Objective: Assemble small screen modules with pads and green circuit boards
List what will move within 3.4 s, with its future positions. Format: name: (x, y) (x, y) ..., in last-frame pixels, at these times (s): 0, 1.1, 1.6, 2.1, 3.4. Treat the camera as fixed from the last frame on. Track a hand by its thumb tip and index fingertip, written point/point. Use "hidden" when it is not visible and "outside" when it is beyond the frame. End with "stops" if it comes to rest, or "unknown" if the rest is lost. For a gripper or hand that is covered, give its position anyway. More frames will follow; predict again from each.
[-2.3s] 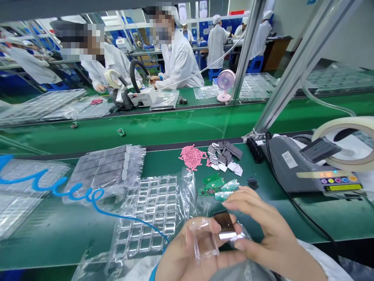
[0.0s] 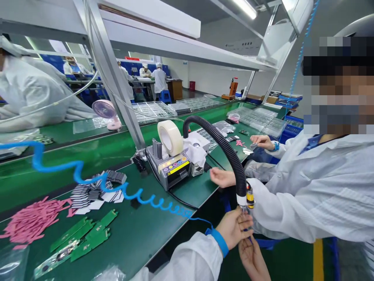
clear plastic screen frame: (244, 216) hidden hidden hidden outside
dark LCD screen: (249, 237) hidden hidden hidden outside

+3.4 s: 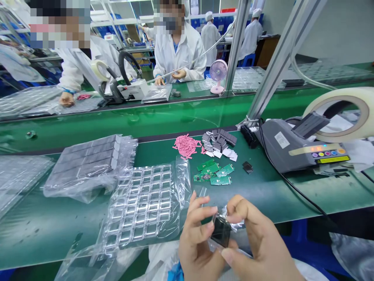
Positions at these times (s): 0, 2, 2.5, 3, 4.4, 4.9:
clear plastic screen frame: (220, 233) hidden (198, 228) (228, 228) hidden (227, 214)
dark LCD screen: (220, 230) hidden (198, 228) (228, 228) hidden (227, 214)
pink connector strip: hidden hidden (199, 165) (230, 217) hidden (223, 204)
white backing pad: hidden hidden hidden (226, 149) (227, 152) (245, 200)
right hand: (225, 244)/(234, 229) (192, 156)/(193, 150) (204, 163)/(206, 168) (236, 209)/(234, 222) (229, 155)/(232, 151) (245, 202)/(243, 188)

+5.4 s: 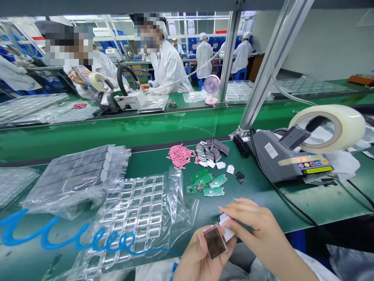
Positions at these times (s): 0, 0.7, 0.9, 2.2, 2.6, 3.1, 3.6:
clear plastic screen frame: (214, 242) (216, 248) (212, 239) (226, 250) (220, 253) (218, 266) (216, 260)
dark LCD screen: (214, 243) (216, 249) (212, 240) (226, 251) (217, 249) hidden hidden
pink connector strip: (210, 229) (212, 236) (208, 227) (225, 235) hidden hidden hidden
white backing pad: (227, 226) (226, 231) (224, 227) (243, 233) (224, 256) (219, 269) (215, 260)
left hand: (202, 234)/(211, 230) (209, 245)/(221, 240) (202, 233)/(211, 226) (212, 233)/(236, 248) (215, 231)/(234, 258) (210, 249)/(230, 276) (208, 246)/(224, 253)
right hand: (226, 218)/(217, 214) (224, 221)/(219, 226) (234, 225)/(229, 231) (248, 246)/(233, 219) (232, 261)/(232, 267) unknown

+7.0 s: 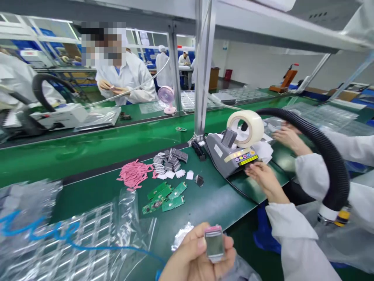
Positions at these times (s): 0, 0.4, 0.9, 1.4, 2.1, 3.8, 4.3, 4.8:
clear plastic screen frame: (214, 243) (201, 247) (168, 252) (170, 248) (171, 244) hidden hidden hidden
dark LCD screen: (214, 244) (201, 247) (168, 252) (170, 249) (171, 245) hidden hidden hidden
pink connector strip: (213, 229) (199, 231) (166, 240) (169, 236) (170, 233) hidden hidden hidden
white backing pad: (216, 258) (203, 264) (172, 267) (171, 265) (173, 259) hidden hidden hidden
piece of clear tape: (248, 169) (237, 203) (198, 244) (175, 235) (174, 235) hidden hidden hidden
green circuit board: (173, 204) (173, 204) (173, 204) (173, 204) (173, 204) outside outside outside
left hand: (205, 237)/(212, 228) (192, 246)/(205, 236) (163, 255)/(169, 243) (164, 246)/(171, 241) (165, 242)/(168, 244) outside/(174, 265) outside/(171, 278) outside/(170, 274)
right hand: (252, 161)/(250, 163) (241, 205)/(237, 198) (199, 246)/(204, 247) (171, 247)/(180, 257) (174, 239)/(180, 249) outside unknown

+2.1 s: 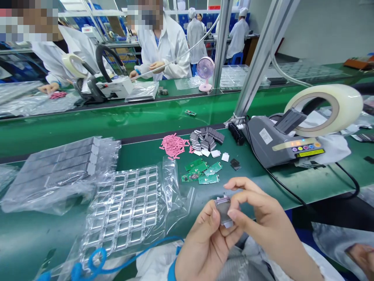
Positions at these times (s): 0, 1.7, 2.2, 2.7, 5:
green circuit board: (209, 180) (217, 239) (220, 255) (218, 256) (120, 110)
left hand: (219, 207)/(223, 209) (235, 260)/(229, 228) (227, 269)/(228, 238) (232, 275)/(231, 235) (136, 98)/(135, 94)
right hand: (228, 207)/(232, 217) (246, 255)/(231, 242) unknown

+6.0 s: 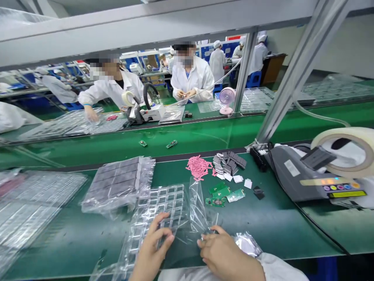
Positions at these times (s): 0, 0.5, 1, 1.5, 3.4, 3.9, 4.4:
clear plastic screen frame: hidden (194, 228) (247, 233) (269, 215) outside outside (238, 250)
dark LCD screen: (259, 193) (259, 193) (259, 193) (261, 189) outside (365, 278) (254, 231)
left hand: (172, 234)/(173, 243) (191, 235)/(188, 239) (246, 237)/(247, 221) (269, 210)/(270, 204) outside unknown
right hand: (203, 261)/(200, 260) (210, 244)/(199, 233) (254, 247)/(249, 250) (257, 185)/(257, 182) outside unknown

